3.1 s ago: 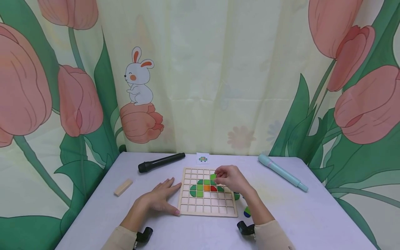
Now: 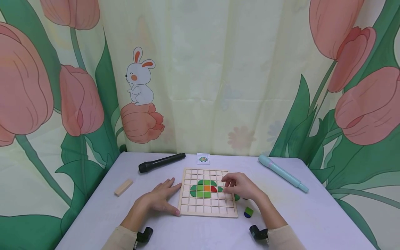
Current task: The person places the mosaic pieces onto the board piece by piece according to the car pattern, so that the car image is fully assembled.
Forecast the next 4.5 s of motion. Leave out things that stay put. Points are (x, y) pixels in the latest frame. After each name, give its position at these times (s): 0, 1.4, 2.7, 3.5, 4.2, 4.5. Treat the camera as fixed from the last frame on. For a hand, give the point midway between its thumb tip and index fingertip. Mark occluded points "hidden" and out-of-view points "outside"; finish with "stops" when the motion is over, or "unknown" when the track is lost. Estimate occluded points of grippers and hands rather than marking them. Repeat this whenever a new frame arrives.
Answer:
light green square tile: (249, 211) (248, 211) (246, 207) (237, 194) (225, 179) (219, 178)
right hand: (224, 188) (250, 209) (250, 209) (241, 195) (227, 181) (222, 180)

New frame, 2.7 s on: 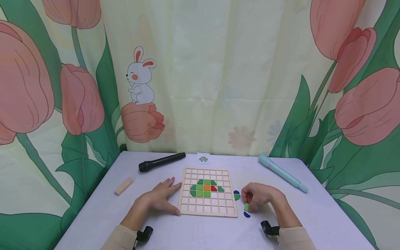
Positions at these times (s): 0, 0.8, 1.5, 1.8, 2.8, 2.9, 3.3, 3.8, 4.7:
light green square tile: (246, 207) (237, 194) (225, 178) (219, 177) (215, 192) stops
right hand: (250, 209) (240, 195) (227, 180) (222, 179) (217, 194) (217, 195) (216, 196) (216, 197) (224, 187)

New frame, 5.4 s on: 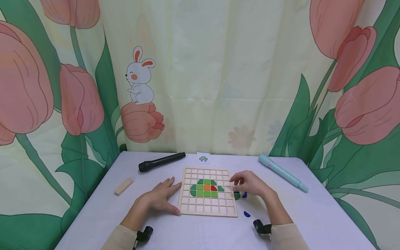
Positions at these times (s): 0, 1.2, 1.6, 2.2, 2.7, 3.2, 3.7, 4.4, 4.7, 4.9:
dark green quarter-circle tile: (237, 197) (237, 196) (237, 196) (233, 192) (226, 189) (222, 194) stops
right hand: (233, 187) (238, 198) (238, 197) (235, 191) (228, 190) (223, 194) (220, 196) (222, 196) (224, 188) (230, 182)

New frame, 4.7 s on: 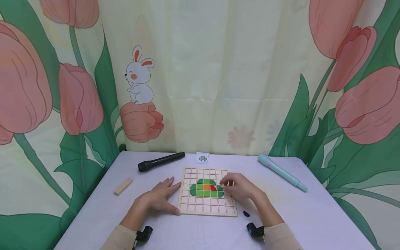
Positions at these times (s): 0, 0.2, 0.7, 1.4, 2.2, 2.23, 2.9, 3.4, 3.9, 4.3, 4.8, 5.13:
blue semicircle tile: hidden (236, 191) (236, 191) (235, 191) (231, 185) (230, 185) (212, 192) (201, 199) stops
right hand: (224, 188) (230, 182) (237, 184) (237, 193) (234, 187) (233, 187) (213, 192) (203, 198) (200, 200) (198, 200) (199, 198) (206, 190)

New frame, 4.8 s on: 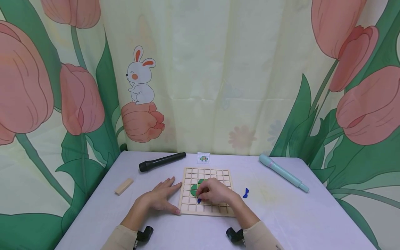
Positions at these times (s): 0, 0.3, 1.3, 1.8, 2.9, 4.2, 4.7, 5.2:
blue semicircle tile: (247, 214) (247, 214) (247, 214) (247, 214) (243, 210) (236, 187) (225, 185) (212, 180)
right hand: (200, 198) (207, 190) (234, 188) (242, 199) (246, 211) (237, 189) (228, 186) (214, 180)

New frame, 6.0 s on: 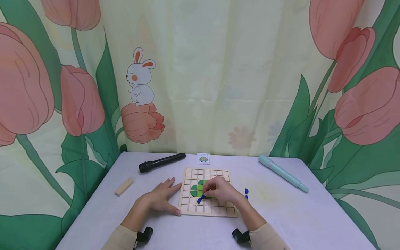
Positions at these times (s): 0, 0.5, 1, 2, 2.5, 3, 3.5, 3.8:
right hand: (206, 195) (204, 201) (204, 201) (203, 201) (213, 187) (233, 181) (244, 186) (248, 191)

